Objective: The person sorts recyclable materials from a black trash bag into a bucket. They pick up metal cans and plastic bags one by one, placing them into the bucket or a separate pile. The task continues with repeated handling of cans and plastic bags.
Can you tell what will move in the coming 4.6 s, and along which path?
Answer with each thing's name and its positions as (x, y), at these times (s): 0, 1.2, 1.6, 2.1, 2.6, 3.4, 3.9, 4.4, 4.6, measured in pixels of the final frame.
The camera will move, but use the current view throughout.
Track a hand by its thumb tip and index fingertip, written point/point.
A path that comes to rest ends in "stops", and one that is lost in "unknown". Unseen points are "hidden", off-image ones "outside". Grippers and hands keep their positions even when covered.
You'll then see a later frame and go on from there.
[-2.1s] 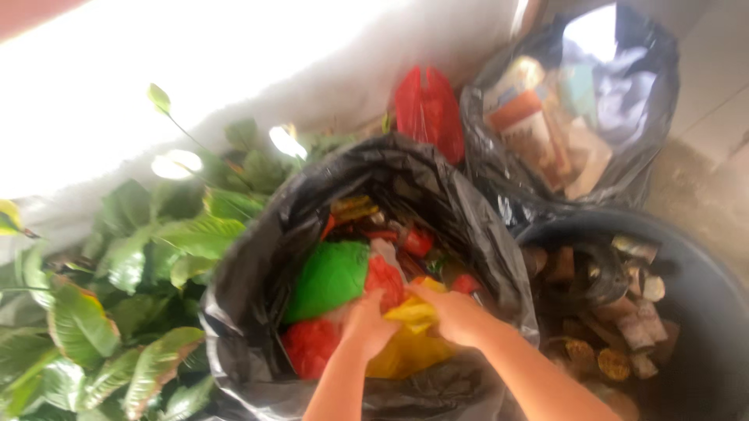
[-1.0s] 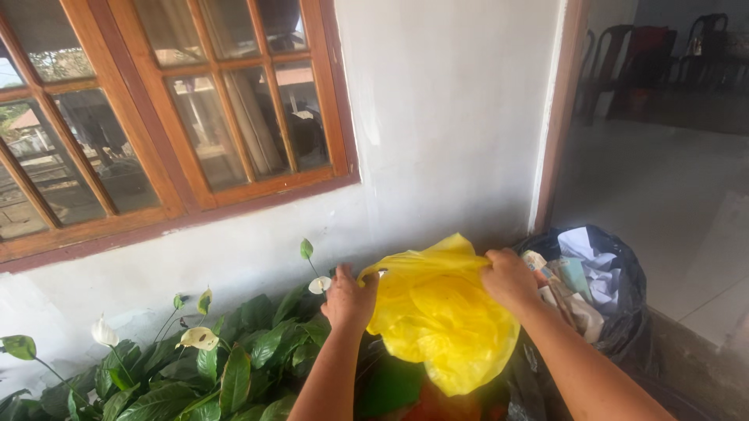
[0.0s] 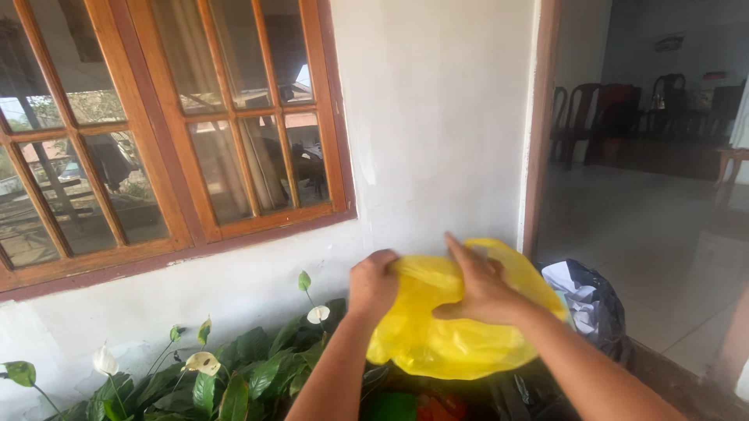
yellow plastic bag: (451, 322) (449, 365) outside (557, 379) (455, 411) outside outside outside outside
left hand: (389, 265)/(400, 256) (366, 305)/(351, 306) (440, 333)/(468, 319) (432, 335)/(396, 334) (424, 363)/(426, 345) outside outside outside outside
right hand: (441, 305)/(451, 237) (540, 308)/(617, 274) (473, 347)/(464, 307) (553, 302)/(564, 273) (429, 404)/(414, 412) outside outside outside outside

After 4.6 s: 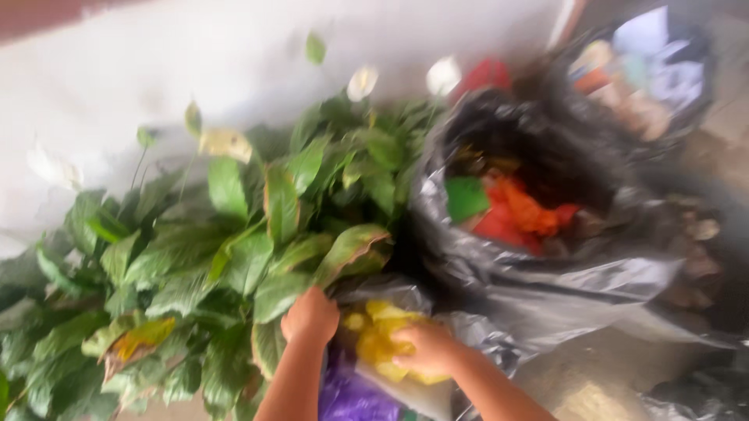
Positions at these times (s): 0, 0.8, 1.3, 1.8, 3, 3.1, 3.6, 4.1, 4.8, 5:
yellow plastic bag: (389, 339) hidden hidden hidden (384, 383) stops
orange plastic bag: (523, 210) (523, 210) (489, 225) (510, 168) (408, 164) (363, 138) (348, 140) (352, 355) (348, 379) (335, 345)
left hand: (334, 302)/(321, 299) (475, 212)/(462, 206) (469, 237)/(459, 240) (506, 156)/(498, 158) outside/(415, 23) outside (272, 127)/(276, 137) (301, 340)/(279, 335) (315, 295)/(299, 289) (388, 241)/(380, 233)
right hand: (395, 363)/(391, 335) (523, 264)/(521, 263) (489, 277)/(481, 260) (537, 168)/(530, 154) (432, 77)/(372, 127) (438, 39)/(373, 106) (418, 135)/(401, 122) (381, 368)/(384, 358) (346, 348)/(348, 352) (431, 255)/(427, 255)

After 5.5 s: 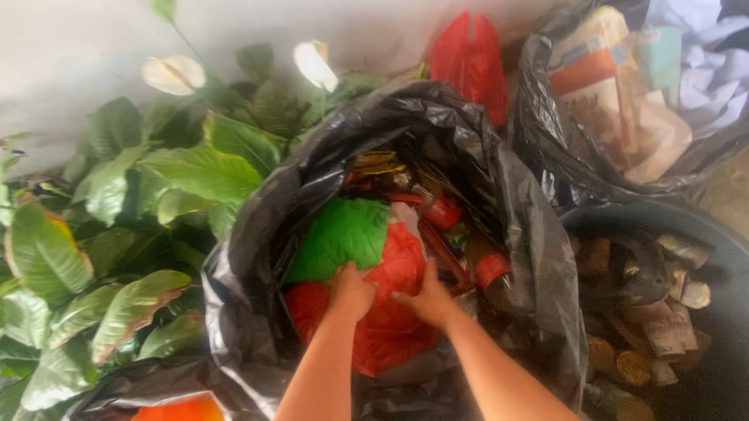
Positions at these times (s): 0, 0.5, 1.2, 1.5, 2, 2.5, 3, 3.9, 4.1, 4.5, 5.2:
red plastic bag: (389, 298) (417, 277) hidden hidden hidden hidden outside (213, 406) outside hidden hidden
white translucent plastic bag: hidden hidden (441, 249) (441, 249) (441, 249) (441, 249) (441, 249) (441, 249) (441, 249) (441, 249) (429, 260)
left hand: (373, 281)/(354, 261) (364, 241)/(355, 242) unknown
right hand: (396, 296)/(428, 253) (438, 245)/(426, 236) (517, 35)/outside unknown

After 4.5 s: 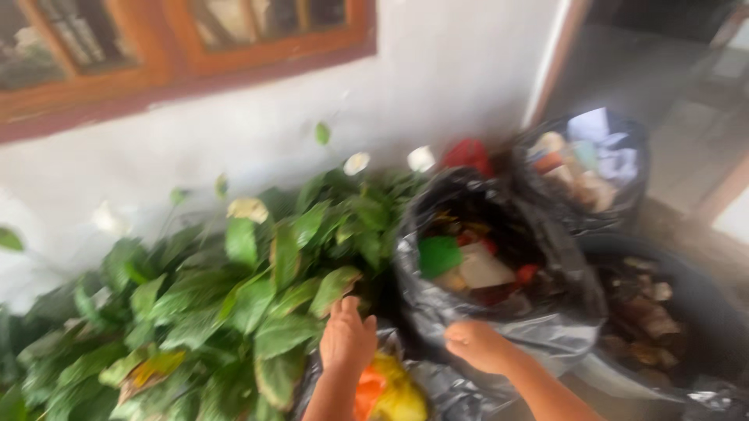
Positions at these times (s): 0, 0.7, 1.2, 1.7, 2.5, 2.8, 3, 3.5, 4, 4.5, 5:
white translucent plastic bag: (483, 267) (476, 272) (472, 257) (470, 173) (356, 262) (343, 369) outside stops
green plastic bag with black handles: (439, 255) (439, 255) (439, 255) (439, 255) (439, 255) (439, 255) (439, 255) (439, 255) (418, 274) (430, 255) (496, 211)
left hand: (372, 318)/(353, 298) (465, 304)/(457, 303) (481, 265)/(465, 274) (476, 170)/(476, 161) (327, 246)/(340, 225) (316, 354)/(335, 334) (327, 349)/(340, 325) (449, 290)/(446, 277) (440, 295)/(436, 277) (435, 266)/(428, 271) (462, 175)/(445, 172)
right hand: (449, 345)/(447, 336) (491, 316)/(477, 309) (494, 242)/(484, 244) (553, 161)/(526, 163) (342, 221)/(360, 239) (365, 291)/(373, 281) (402, 276)/(409, 272) (507, 251)/(505, 252) (489, 285)/(487, 283) (499, 273)/(497, 278) (539, 203)/(532, 194)

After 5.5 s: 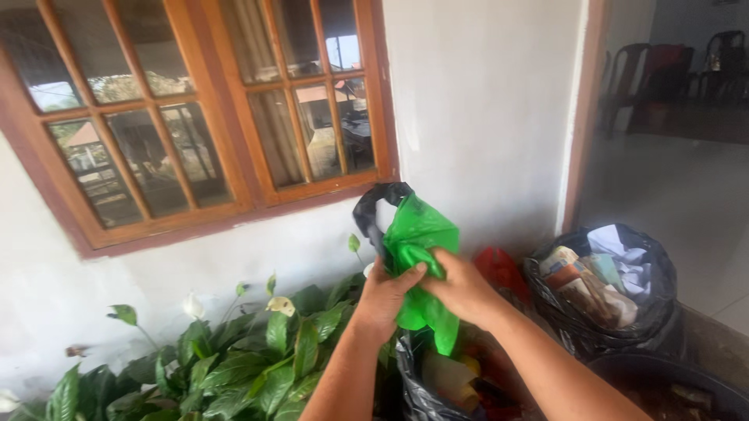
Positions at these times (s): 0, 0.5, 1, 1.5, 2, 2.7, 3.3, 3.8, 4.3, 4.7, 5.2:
green plastic bag with black handles: (421, 267) (399, 287) (425, 300) (430, 284) (379, 306) (407, 295) (336, 353) outside outside outside outside
small red plastic stick: (480, 396) (480, 396) (480, 396) (480, 396) (480, 396) (480, 396) (480, 396) (480, 396) (480, 396) (480, 396) (482, 414)
left hand: (419, 267)/(408, 244) (340, 277)/(351, 260) (357, 271)/(322, 235) (429, 320)/(384, 249) (346, 287)/(360, 280) (387, 261)/(387, 262) (326, 323)/(330, 331) outside outside outside (455, 367)/(453, 374)
right hand: (421, 277)/(421, 264) (434, 276)/(459, 236) (462, 249)/(456, 246) (440, 246)/(439, 241) (427, 275)/(424, 258) (412, 265)/(423, 250) (361, 353)/(363, 328) outside outside outside (468, 374)/(471, 384)

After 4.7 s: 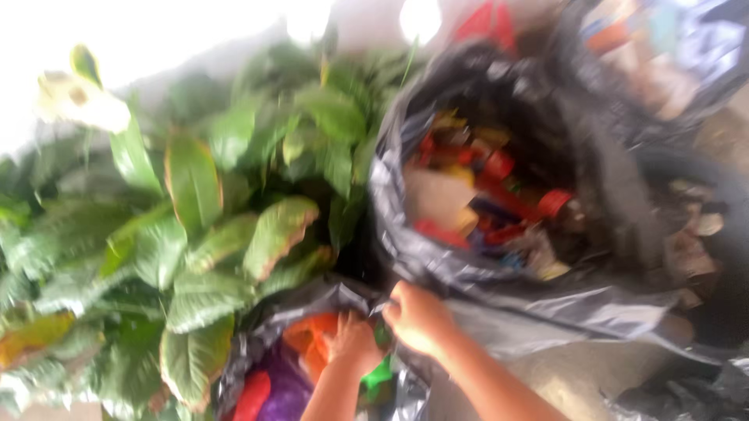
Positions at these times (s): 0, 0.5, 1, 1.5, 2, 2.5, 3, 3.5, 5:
small red plastic stick: (503, 234) (486, 248) (470, 261) (482, 216) (490, 213) (323, 346) hidden hidden outside
dark blue plastic stick: (494, 213) (494, 213) (494, 213) (494, 213) (494, 213) (494, 213) (494, 213) (484, 232) (434, 232)
left hand: (386, 350)/(373, 320) (488, 224)/(477, 229) (544, 340)/(504, 331) (488, 229)/(467, 214) (493, 222)/(452, 239) (302, 308)/(299, 299) (417, 241)/(406, 256) (470, 234)/(468, 224) (405, 257)/(385, 288)
right hand: (385, 305)/(395, 296) (502, 230)/(501, 242) (484, 257)/(476, 239) (477, 225)/(478, 215) (499, 172)/(494, 190) (327, 315)/(340, 305) (438, 282)/(440, 288) (492, 241)/(487, 223) (468, 174)/(461, 179)

